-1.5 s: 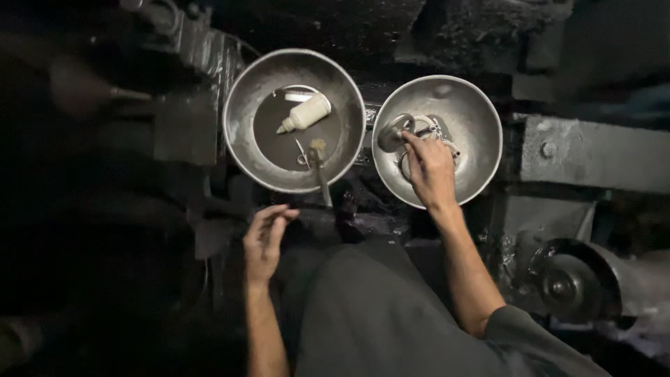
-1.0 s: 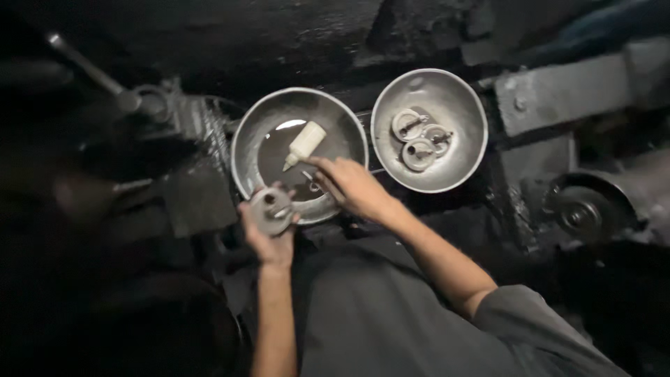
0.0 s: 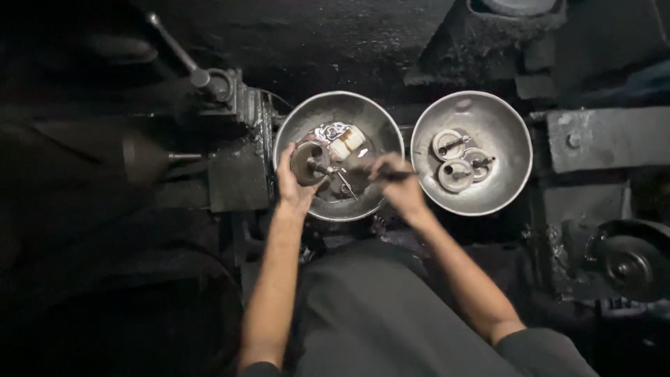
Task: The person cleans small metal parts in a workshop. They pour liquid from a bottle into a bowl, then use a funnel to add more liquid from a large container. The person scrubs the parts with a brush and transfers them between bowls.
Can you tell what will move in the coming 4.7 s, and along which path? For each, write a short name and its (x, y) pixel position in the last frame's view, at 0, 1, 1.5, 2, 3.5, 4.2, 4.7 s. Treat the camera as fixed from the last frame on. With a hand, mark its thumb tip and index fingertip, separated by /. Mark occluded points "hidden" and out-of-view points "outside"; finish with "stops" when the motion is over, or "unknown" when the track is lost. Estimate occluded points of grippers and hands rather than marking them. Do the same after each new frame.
round metal part with a stem: (311, 163) (322, 160) (321, 153) (298, 176) (355, 147) (399, 158) (428, 165)
dark-handled brush: (379, 175) (339, 194) (338, 185) (359, 200) stops
small white squeeze bottle: (347, 143) (347, 143) (347, 143) (340, 147) (511, 115) (451, 166) (357, 135)
small pointed nozzle cap: hidden hidden hidden hidden (469, 121) (428, 144) (331, 119)
left hand: (289, 143)/(314, 136) (294, 152)/(316, 135) (297, 158)/(318, 150) (274, 157)/(300, 150) (365, 142)/(364, 133) (435, 97)/(462, 117) (308, 108)/(325, 105)
right hand: (372, 173)/(370, 167) (342, 207)/(337, 182) (335, 194)/(334, 168) (367, 156)/(351, 133) (566, 108)/(532, 94) (475, 159)/(449, 156) (352, 149)/(369, 124)

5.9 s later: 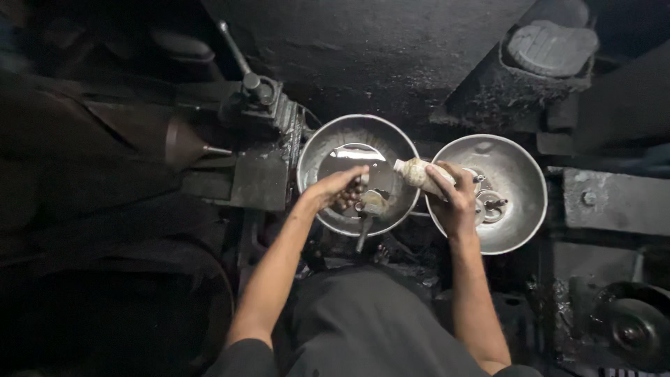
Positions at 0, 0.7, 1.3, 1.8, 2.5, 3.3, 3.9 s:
small white squeeze bottle: (426, 177) (425, 182) (389, 184) (384, 182) hidden hidden (333, 190)
small pointed nozzle cap: (361, 179) (328, 175) stops
brown metal funnel: (185, 145) (184, 137) (315, 121) (361, 115) (394, 174) (389, 177) (384, 179)
large yellowish plastic jug: hidden hidden hidden hidden hidden (571, 217) (561, 242)
round screw cap: hidden hidden hidden hidden hidden (516, 162) (478, 195)
left hand: (365, 171)/(358, 193) (196, 136)/(154, 130) (305, 170)/(308, 156) (374, 173)/(371, 142) (364, 192)/(369, 170) (480, 216)/(532, 182) (467, 215)/(528, 196)
right hand: (424, 189)/(426, 169) (415, 191)/(434, 166) (382, 203)/(396, 177) (379, 198)/(385, 173) outside (622, 244)/(631, 224) (584, 281)/(592, 254)

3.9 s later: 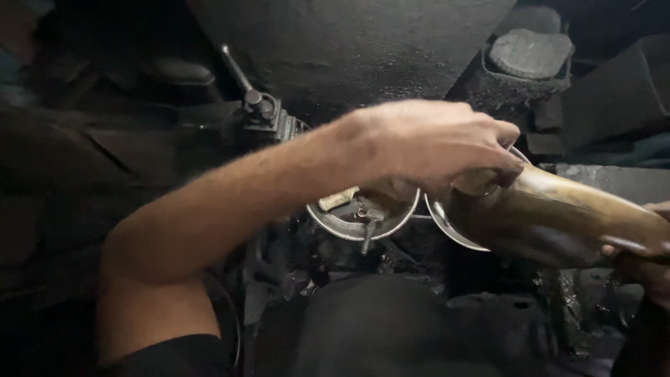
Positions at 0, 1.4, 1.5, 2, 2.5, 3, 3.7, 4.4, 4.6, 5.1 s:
brown metal funnel: (393, 192) (393, 192) (393, 192) (393, 192) (385, 162) (384, 168) (381, 174) stops
large yellowish plastic jug: (560, 222) (544, 215) (549, 217) (565, 223) (530, 218) (530, 207) (525, 201) (533, 204) stops
round screw cap: (476, 178) (273, 177) (272, 183) (278, 189) stops
left hand: (468, 198)/(524, 176) (284, 187)/(273, 175) (282, 192)/(271, 181) (365, 192)/(360, 174) (370, 188)/(375, 174) (365, 195)/(373, 185) (372, 197)/(373, 182) (377, 195)/(374, 173) (376, 197)/(371, 179) (369, 200)/(373, 189)
right hand: (587, 262)/(592, 235) (580, 227)/(576, 181) (584, 235)/(581, 188) (619, 260)/(630, 207) (591, 220)/(563, 164) (531, 185)/(496, 147) (529, 178)/(495, 142) (527, 175)/(495, 142) (533, 175)/(498, 142) (527, 177)/(493, 144)

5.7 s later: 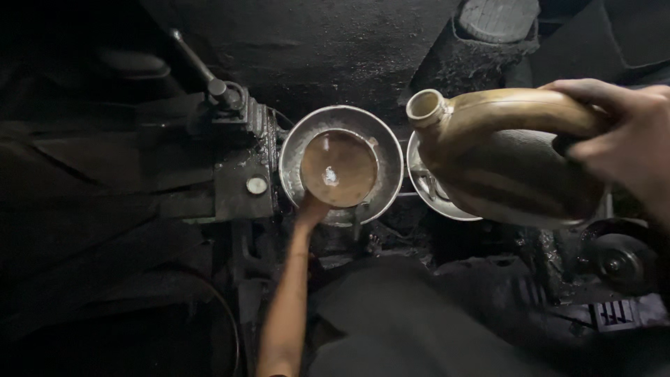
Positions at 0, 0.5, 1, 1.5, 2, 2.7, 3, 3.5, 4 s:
brown metal funnel: (339, 169) (345, 167) (206, 39) (204, 56) stops
large yellowish plastic jug: (510, 157) (536, 173) (562, 186) (554, 198) (553, 186) (526, 182) (528, 184) (527, 184) (520, 188)
round screw cap: (256, 185) (256, 185) (256, 185) (256, 185) (259, 185) (460, 113) (458, 122) (462, 120) (458, 131)
left hand: (335, 192)/(327, 170) (341, 194)/(335, 173) (128, 54)/(143, 29) (183, 37)/outside (271, 191)/(254, 168) (461, 134)/(445, 111) (459, 157)/(471, 108) (455, 152)/(454, 102) (448, 159)/(465, 101)
right hand: (562, 139)/(550, 87) (593, 169)/(584, 114) (621, 200)/(620, 145) (619, 209)/(613, 156) (607, 207)/(619, 154) (582, 184)/(590, 132) (572, 183)/(582, 136) (573, 186)/(585, 132) (562, 187)/(572, 135)

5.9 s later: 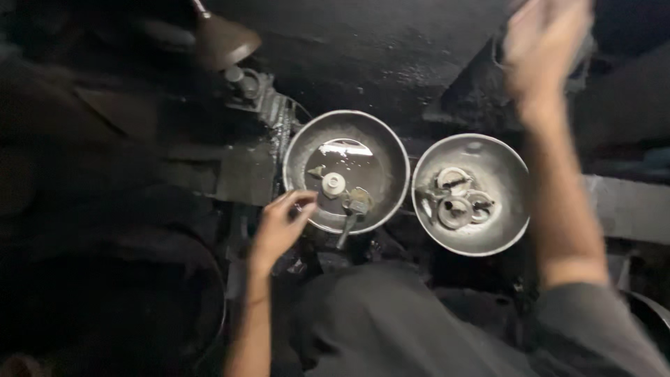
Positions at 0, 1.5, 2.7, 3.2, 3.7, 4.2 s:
small white squeeze bottle: (333, 185) (317, 169) (350, 180) (350, 184) (348, 189) (361, 188)
small pointed nozzle cap: (316, 172) (363, 159) (361, 178) (361, 179) hidden hidden
left hand: (313, 208)/(311, 193) (336, 178)/(317, 152) (359, 198)/(354, 165) (357, 201)/(358, 171) (354, 204)/(354, 172) (359, 204)/(369, 171)

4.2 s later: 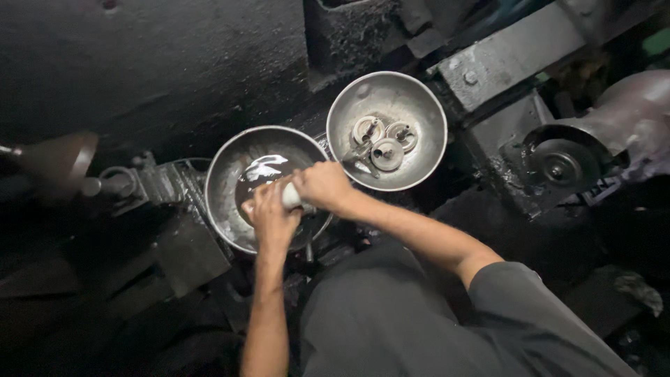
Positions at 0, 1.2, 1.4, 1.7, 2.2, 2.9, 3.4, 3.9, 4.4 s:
round metal part with a stem: (359, 158) (361, 149) (361, 145) (362, 147) (300, 156) (285, 190) (281, 189) (271, 190) (274, 195)
small white squeeze bottle: (292, 196) (450, 150) (457, 143) (460, 140) (457, 123) (262, 154) (251, 184) (286, 152) (287, 155)
small pointed nozzle cap: hidden (436, 127) (446, 119) (449, 114) (424, 131) hidden hidden hidden hidden
left hand: (301, 210)/(288, 177) (348, 167)/(361, 134) (356, 169)/(364, 135) (360, 158)/(362, 136) (305, 169)/(302, 143) (256, 180)/(285, 176) (248, 184)/(274, 168) (242, 190)/(270, 173) (244, 195)/(270, 176)
right hand: (292, 175)/(308, 182) (469, 144)/(459, 139) (472, 143)/(462, 134) (476, 136)/(462, 125) (473, 120)/(456, 115) (264, 124)/(246, 138) (250, 152)/(236, 160) (292, 127)/(273, 133) (293, 131)/(275, 138)

